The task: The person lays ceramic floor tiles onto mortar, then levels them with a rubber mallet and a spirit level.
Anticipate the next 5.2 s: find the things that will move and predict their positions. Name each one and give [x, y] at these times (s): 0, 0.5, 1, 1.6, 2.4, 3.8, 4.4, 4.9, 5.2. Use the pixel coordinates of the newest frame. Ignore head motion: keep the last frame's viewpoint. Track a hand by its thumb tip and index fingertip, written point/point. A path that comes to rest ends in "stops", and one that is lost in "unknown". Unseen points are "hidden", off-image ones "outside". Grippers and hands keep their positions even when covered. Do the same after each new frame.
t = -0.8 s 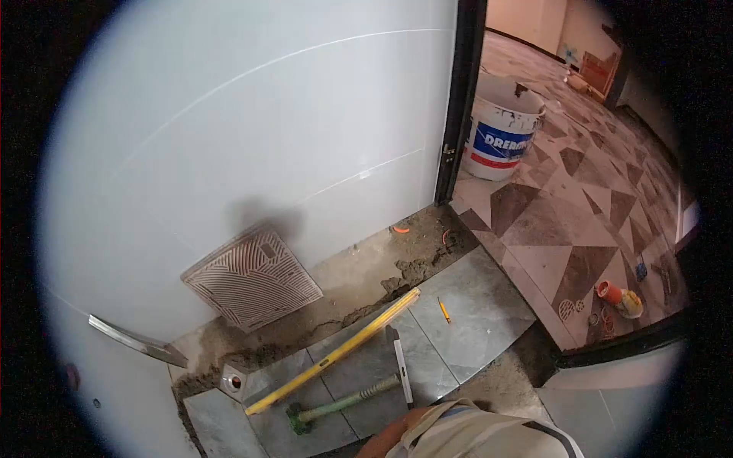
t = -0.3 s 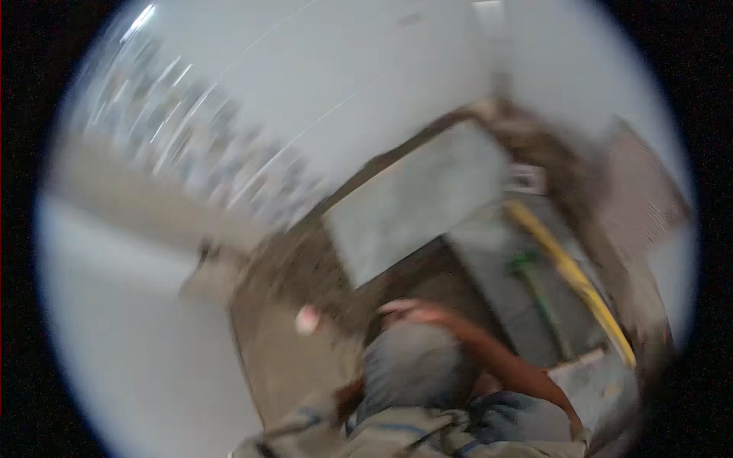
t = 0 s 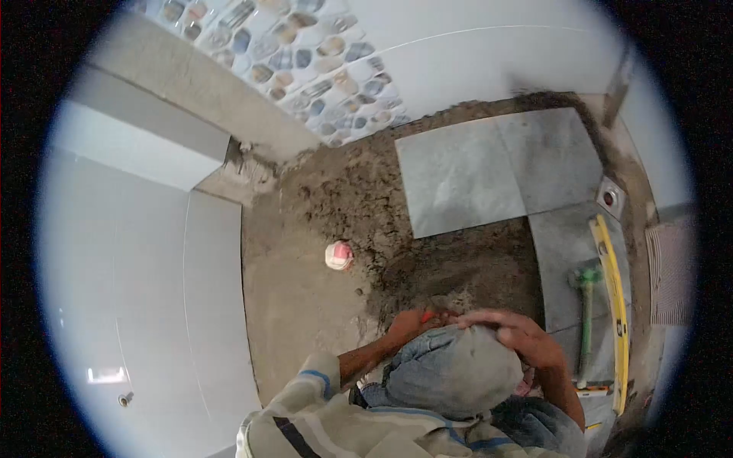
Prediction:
pointed trowel with orange handle: [433, 316] [346, 283] [301, 265] [341, 293] [298, 231] [351, 202] [342, 232] [368, 260] [411, 238]
left hand: [437, 319]/[423, 308] [356, 308]/[347, 307] [318, 283]/[312, 285] [351, 306]/[343, 308] [304, 234]/[309, 244] [359, 217]/[353, 218] [348, 248]/[337, 245] [367, 275]/[355, 264] [383, 274]/[372, 255]
right hand: [508, 332]/[473, 314] [423, 438]/[398, 394] [331, 403]/[306, 371] [322, 383]/[294, 355] [341, 398]/[312, 375] [322, 379]/[291, 351] [344, 379]/[316, 355] [461, 338]/[448, 314] [485, 416]/[479, 401]

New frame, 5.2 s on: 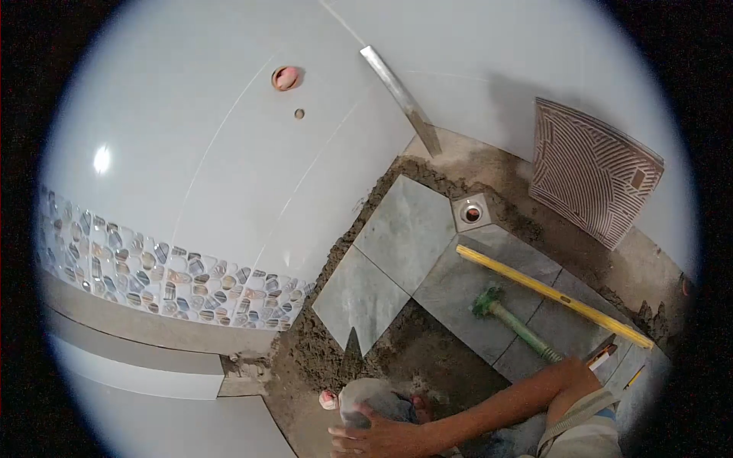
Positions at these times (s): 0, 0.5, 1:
pointed trowel with orange handle: [352, 366] [339, 390] [398, 386]
left hand: [347, 399]/[333, 391] [362, 400]/[347, 392] [394, 389]/[388, 378]
right hand: outside/[341, 453] outside outside

